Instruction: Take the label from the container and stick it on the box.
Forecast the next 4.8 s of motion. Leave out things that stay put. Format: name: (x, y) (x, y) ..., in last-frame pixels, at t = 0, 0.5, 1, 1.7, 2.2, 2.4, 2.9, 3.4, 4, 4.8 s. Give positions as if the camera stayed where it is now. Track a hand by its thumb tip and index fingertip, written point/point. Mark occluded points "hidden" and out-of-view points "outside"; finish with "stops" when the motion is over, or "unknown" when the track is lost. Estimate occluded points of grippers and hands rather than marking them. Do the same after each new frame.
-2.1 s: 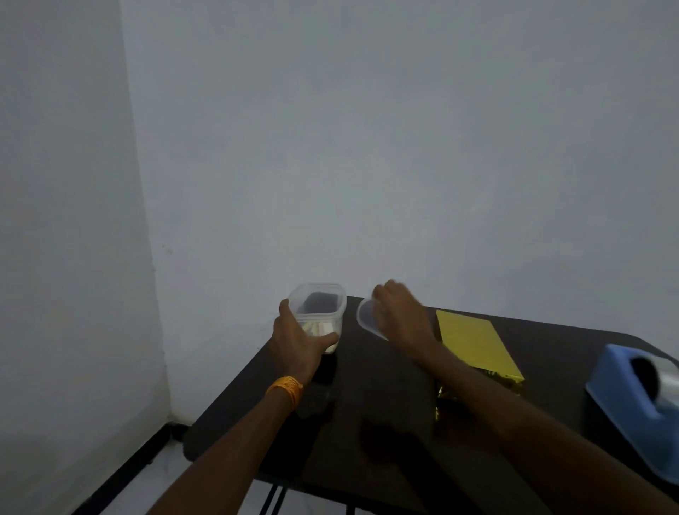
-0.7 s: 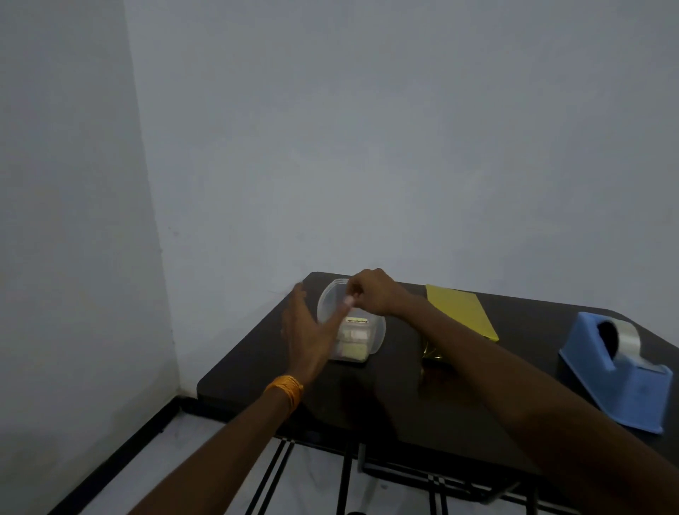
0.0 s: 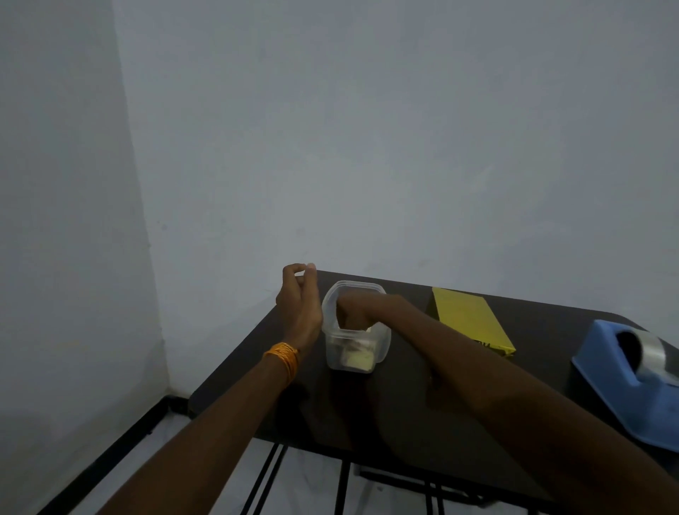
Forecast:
white gift label with patterned border: hidden (386, 280) (470, 301) (526, 354) (527, 369) (528, 367) (539, 367) (554, 382) (542, 392) (551, 393)
pale yellow backing paper: hidden (382, 275) (467, 300) hidden hidden hidden hidden hidden hidden hidden
left hand: (309, 265)/(309, 270) (361, 266)/(355, 253) (459, 300)/(453, 293) (514, 364)/(517, 356) (511, 371)/(518, 368) (511, 372)/(516, 367) (526, 380)/(531, 366) (533, 387)/(541, 372) (535, 394)/(540, 378) (537, 394)/(541, 377)
right hand: (348, 326)/(346, 322) (388, 272)/(386, 261) (495, 304)/(493, 300) (526, 371)/(517, 356) (524, 377)/(518, 370) (524, 378)/(517, 369) (542, 376)/(540, 370) (557, 381)/(552, 377) (549, 385)/(543, 385) (549, 389)/(552, 389)

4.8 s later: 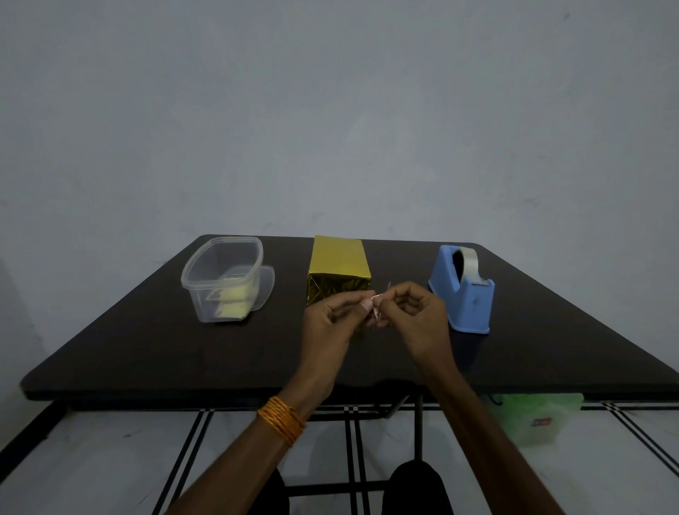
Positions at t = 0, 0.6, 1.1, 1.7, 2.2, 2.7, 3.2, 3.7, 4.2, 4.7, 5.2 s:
white gift label with patterned border: (379, 304) (375, 308) (375, 310) (375, 316) (376, 315) (375, 309) (373, 310) (366, 313) (360, 314) stops
pale yellow backing paper: hidden hidden hidden hidden hidden hidden (372, 317) (366, 320) (358, 320) stops
left hand: (367, 306)/(371, 293) (365, 307)/(372, 299) (368, 311)/(373, 301) (369, 311)/(374, 304) (368, 307)/(376, 306) (366, 304)/(371, 298) (365, 302)/(366, 297) (363, 305)/(360, 297) (355, 303)/(353, 296) (353, 305)/(353, 297) (355, 305)/(357, 301)
right hand: (379, 301)/(380, 301) (377, 304)/(376, 303) (380, 305)/(376, 304) (381, 309)/(379, 307) (379, 311)/(378, 309) (379, 315)/(377, 303) (380, 309)/(374, 295) (377, 311)/(369, 297) (369, 313)/(361, 298) stops

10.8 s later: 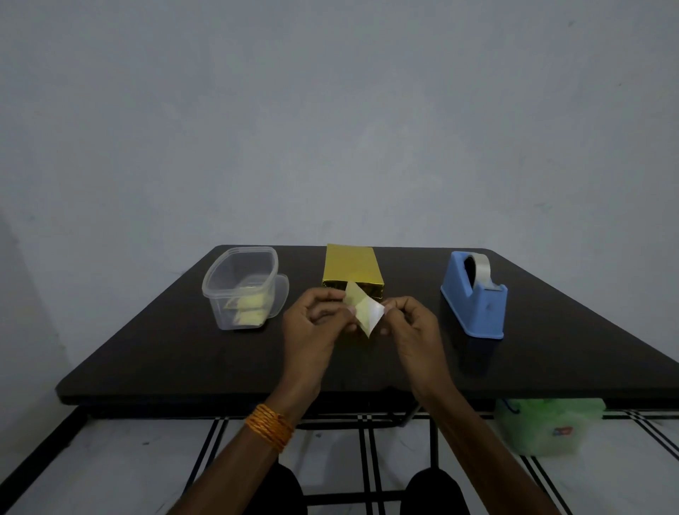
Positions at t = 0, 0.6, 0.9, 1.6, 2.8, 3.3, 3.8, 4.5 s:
white gift label with patterned border: (371, 312) (361, 292) (358, 297) (362, 278) (352, 224) (350, 237) (348, 243) (345, 246)
pale yellow backing paper: (359, 306) (302, 317) (296, 344) hidden (296, 346) stops
left hand: (352, 309)/(344, 295) (275, 330)/(265, 322) (275, 322)/(272, 326) (344, 278)/(342, 274) (336, 228)/(334, 232) (339, 242)/(330, 244) (335, 247)/(330, 248) (335, 247)/(335, 249)
right hand: (385, 310)/(378, 314) (390, 296)/(395, 294) (390, 291)/(391, 290) (385, 269)/(382, 268) (369, 229)/(372, 234) (364, 243)/(370, 248) (361, 249)/(366, 253) (357, 248)/(357, 248)

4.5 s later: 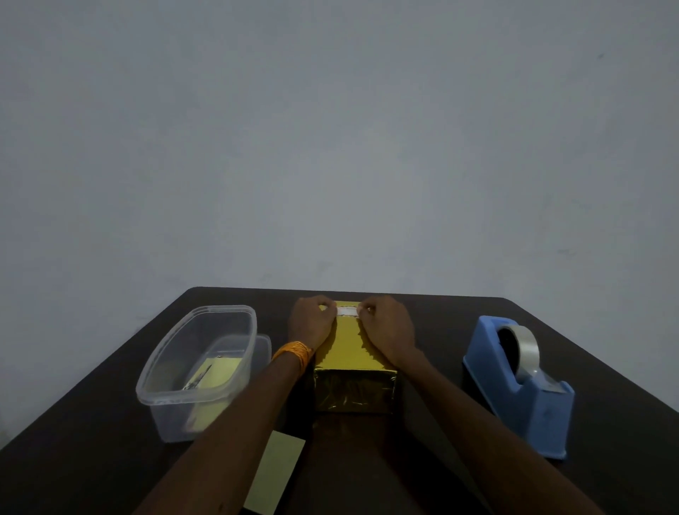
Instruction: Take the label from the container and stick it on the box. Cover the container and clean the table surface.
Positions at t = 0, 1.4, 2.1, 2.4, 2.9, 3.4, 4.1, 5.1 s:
clear plastic container: (198, 370) (198, 370) (198, 370) (198, 370) (198, 370) (198, 370) (137, 384) (104, 382)
left hand: (333, 302)/(333, 303) (328, 301)/(328, 298) (323, 305)/(331, 315) (317, 308)/(316, 287) (303, 278)/(301, 261) (182, 291)/(184, 279) (117, 339)/(113, 356) (240, 297)/(241, 309)
right hand: (361, 305)/(360, 303) (374, 309)/(368, 306) (372, 312)/(373, 310) (379, 317)/(373, 312) (383, 289)/(376, 277) (286, 306)/(283, 308) (182, 346)/(192, 359) (261, 333)/(268, 340)

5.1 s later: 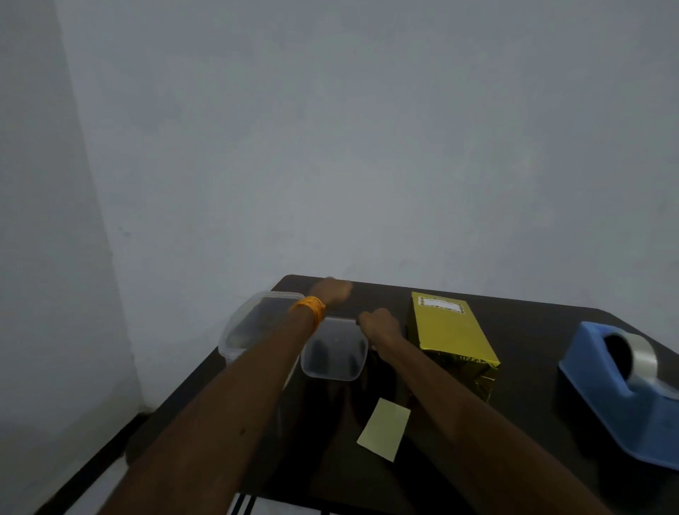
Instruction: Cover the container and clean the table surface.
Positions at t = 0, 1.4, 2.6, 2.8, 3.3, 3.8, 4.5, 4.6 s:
clear plastic container: (255, 332) (255, 332) (263, 346) (264, 344) (270, 342) stops
clear plastic lid: (334, 346) (274, 269) (274, 314) stops
left hand: (346, 284)/(343, 295) (233, 291)/(234, 284) (230, 311)/(228, 311) (232, 312)/(236, 306) (255, 295)/(254, 281) (251, 303)/(250, 289) (260, 299)/(256, 286) (259, 299)/(255, 286)
right hand: (361, 317)/(363, 325) (312, 288)/(300, 273) (299, 316)/(301, 314) (289, 318)/(293, 308) (297, 319)/(301, 310) (284, 304)/(301, 297) (279, 304)/(300, 295) (277, 310)/(304, 295)

